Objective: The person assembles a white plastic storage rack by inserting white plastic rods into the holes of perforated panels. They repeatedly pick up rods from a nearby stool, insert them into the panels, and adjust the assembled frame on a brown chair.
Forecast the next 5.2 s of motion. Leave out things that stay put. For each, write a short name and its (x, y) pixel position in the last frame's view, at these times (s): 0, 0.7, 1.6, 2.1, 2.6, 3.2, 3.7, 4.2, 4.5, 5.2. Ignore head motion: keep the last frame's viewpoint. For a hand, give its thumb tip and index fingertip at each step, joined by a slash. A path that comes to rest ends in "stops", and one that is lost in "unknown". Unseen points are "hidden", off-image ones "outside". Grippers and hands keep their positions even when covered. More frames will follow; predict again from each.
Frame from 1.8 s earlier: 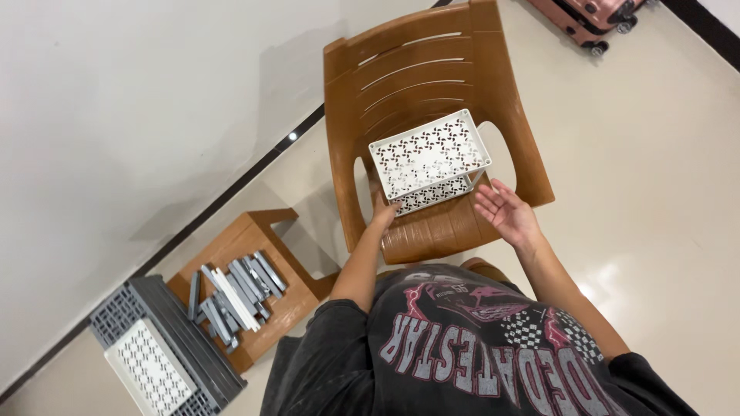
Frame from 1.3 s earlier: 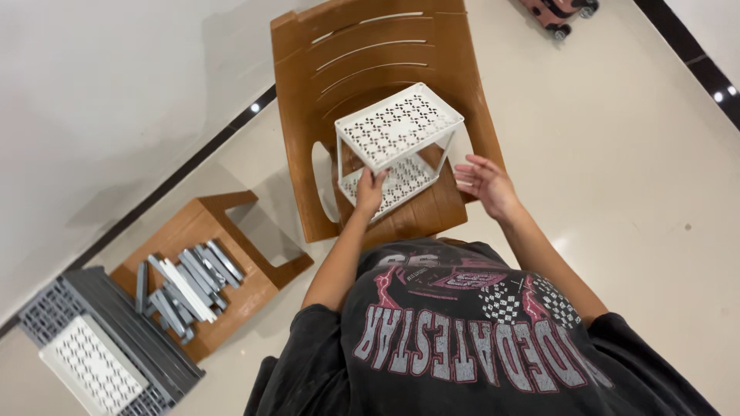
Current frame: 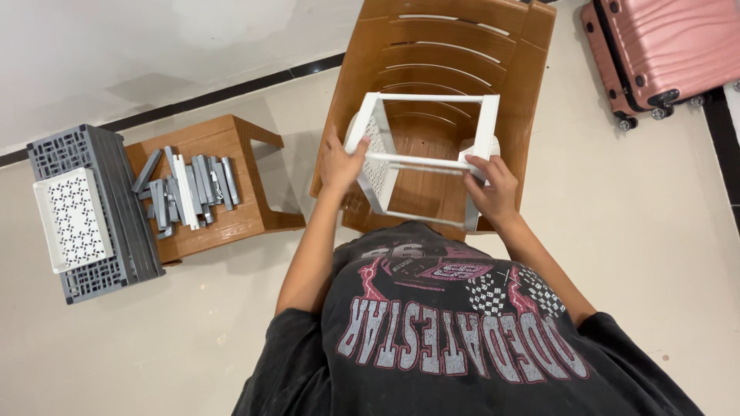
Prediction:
white perforated tray: (482, 150) (470, 158) (455, 164) (457, 164) (457, 158) (467, 161) (462, 173) (471, 162) (481, 141) (480, 119)
white perforated tray with rods: (373, 156) (364, 119) (356, 126) (359, 129) (362, 118) (370, 121) (368, 126) (384, 109) (383, 104) (361, 104)
left hand: (366, 136)/(334, 125) (361, 119)/(355, 101) (358, 134)/(348, 119) (362, 136)/(349, 120) (359, 138)/(352, 110) (370, 144)/(357, 119) (364, 136)/(357, 110) (363, 149)/(364, 120) (382, 164)/(365, 131) (357, 112)/(341, 93)
right hand: (467, 171)/(469, 157) (441, 188)/(448, 183) (438, 199)/(426, 177) (435, 187)/(433, 176) (460, 159)/(460, 146) (455, 143)/(455, 132) (442, 153)/(442, 140) (473, 154)/(493, 140) (484, 147)/(496, 123) (458, 170)/(473, 156)

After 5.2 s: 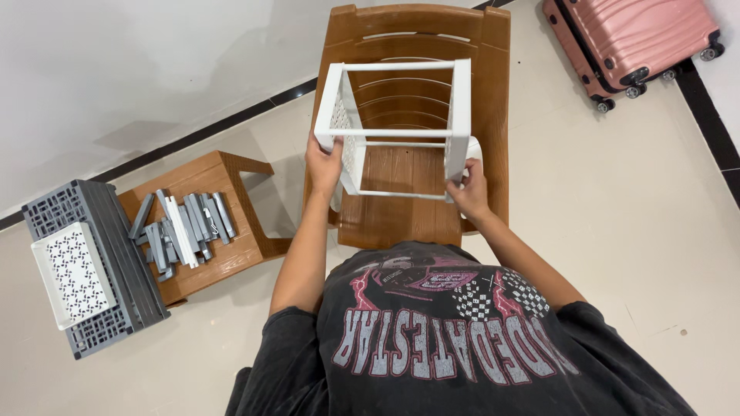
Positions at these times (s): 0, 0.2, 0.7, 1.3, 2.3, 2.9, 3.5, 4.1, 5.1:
white perforated tray: (459, 127) (446, 146) (448, 171) (448, 175) (444, 180) (448, 176) (463, 161) (489, 146) (454, 134)
white perforated tray with rods: (342, 129) (335, 125) (346, 140) (349, 148) (353, 172) (358, 186) (369, 177) (362, 168) (384, 174)
left hand: (339, 137)/(322, 122) (334, 146)/(321, 132) (343, 159)/(333, 141) (350, 164)/(337, 149) (363, 197)/(347, 174) (419, 167)/(420, 149) (447, 162)/(444, 164) (416, 165)/(413, 171) (368, 171)/(356, 167)
right hand: (446, 179)/(459, 163) (439, 183)/(461, 153) (423, 192)/(420, 178) (421, 187)/(418, 174) (441, 168)/(473, 141) (440, 186)/(452, 168) (454, 188)/(464, 168) (477, 175)/(491, 165) (463, 192)/(467, 174)

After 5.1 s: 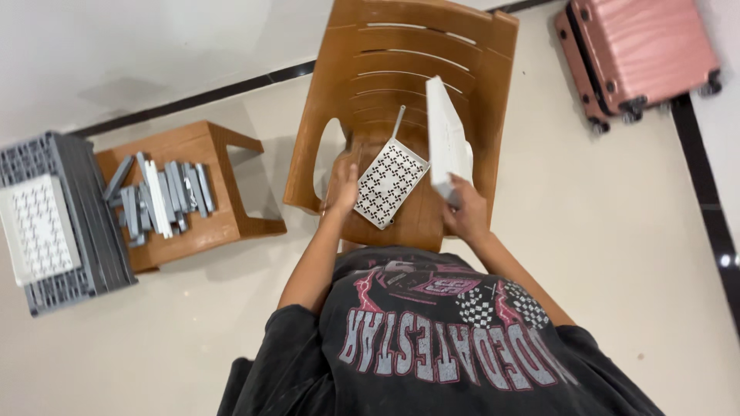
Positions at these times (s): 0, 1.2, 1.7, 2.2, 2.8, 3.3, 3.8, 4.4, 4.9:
white perforated tray: (445, 139) (169, 256) (91, 267) (15, 252) (8, 245) (20, 237) (30, 241) (30, 243) (23, 240)
left hand: (357, 163)/(346, 157) (196, 302)/(184, 288) (131, 326)/(143, 313) (65, 301)/(71, 292) (41, 283)/(45, 273) (51, 274)/(52, 265) (67, 276)/(58, 272) (58, 279)/(56, 276) (60, 275)/(57, 275)
right hand: (446, 198)/(452, 181) (236, 256)/(239, 252) (169, 254)/(171, 247) (79, 238)/(87, 236) (90, 260)/(94, 243) (105, 270)/(118, 255) (117, 267)/(126, 256) (122, 267)/(130, 259) (127, 268)/(134, 260)

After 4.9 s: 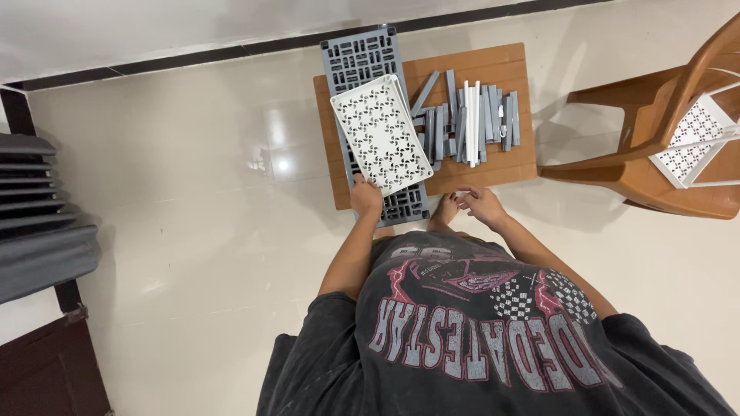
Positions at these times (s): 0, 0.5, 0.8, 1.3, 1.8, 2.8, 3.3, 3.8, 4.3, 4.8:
white perforated tray: (382, 136) (373, 134) (378, 130) (381, 128) (379, 131) (373, 130) (368, 123) (329, 101) stops
left hand: (370, 181)/(363, 180) (360, 177)/(353, 174) (356, 172)/(354, 167) (365, 171)/(365, 172) (360, 175)/(363, 172) (353, 172)/(348, 175) (365, 165)/(343, 149) (409, 169)/(411, 150) (549, 159)/(557, 152) (663, 153)/(669, 150)
right hand: (466, 197)/(459, 189) (466, 198)/(460, 192) (477, 199)/(471, 193) (489, 204)/(482, 197) (495, 191)/(488, 184) (489, 195)/(482, 188) (491, 192)/(486, 183) (509, 199)/(501, 191) (630, 215)/(622, 206) outside/(739, 204)

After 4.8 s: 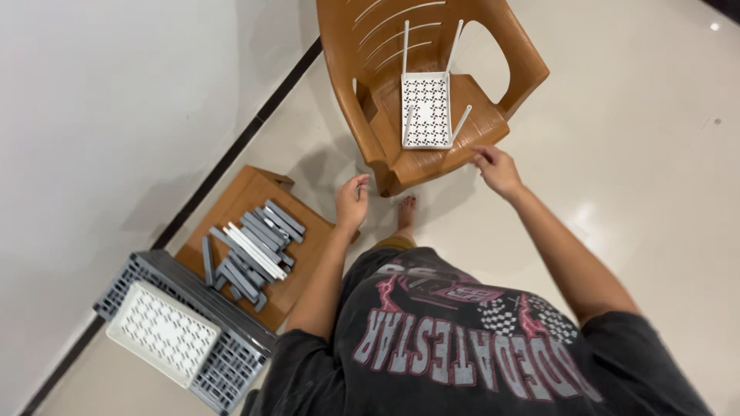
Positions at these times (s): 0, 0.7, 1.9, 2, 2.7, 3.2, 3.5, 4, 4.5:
white perforated tray with rods: (425, 111) (425, 111) (404, 140) (404, 137) (399, 130) (436, 129) (426, 146) (422, 136) (427, 141)
white plastic rod: (461, 122) (462, 122) (501, 130) (507, 128) (497, 139) (528, 144) (528, 133) (520, 135) (528, 124)
left hand: (362, 184)/(366, 176) (392, 148)/(393, 137) (469, 168)/(444, 146) (473, 167)/(456, 145) (469, 151)/(476, 136) (475, 159)/(472, 142) (473, 147)/(466, 153) (475, 153)/(465, 162) (462, 143)/(457, 152)
right hand: (478, 155)/(471, 147) (463, 161)/(458, 147) (524, 117)/(517, 115) (523, 117)/(516, 117) (509, 137)/(503, 141) (487, 153)/(486, 152) (477, 161)/(478, 148) (481, 157)/(488, 154) (486, 143)/(496, 140)

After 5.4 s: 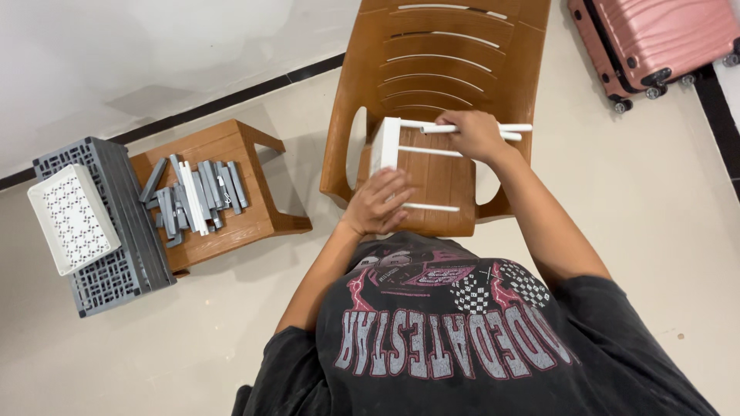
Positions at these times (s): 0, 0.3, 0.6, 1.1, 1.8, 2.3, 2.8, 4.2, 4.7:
white perforated tray with rods: (386, 156) (394, 149) (380, 153) (311, 217) (121, 287) (86, 293) (92, 277) (119, 239) (181, 193)
white plastic rod: (476, 128) (468, 155) (455, 174) (458, 112) (272, 195) (199, 208) (191, 213) hidden hidden
left hand: (406, 208)/(408, 191) (391, 185)/(366, 145) (380, 184)/(363, 163) (297, 244)/(286, 239) (117, 321)/(107, 321) (87, 325)/(77, 327) (92, 312)/(83, 315) (149, 289)/(121, 275) (204, 250)/(177, 225)
right hand: (453, 137)/(441, 126) (443, 160)/(432, 148) (431, 179)/(421, 169) (459, 105)/(456, 89) (269, 195)/(266, 191) (195, 223)/(195, 208) (188, 225)/(192, 211) (178, 279)/(188, 287) (253, 249)/(254, 236)

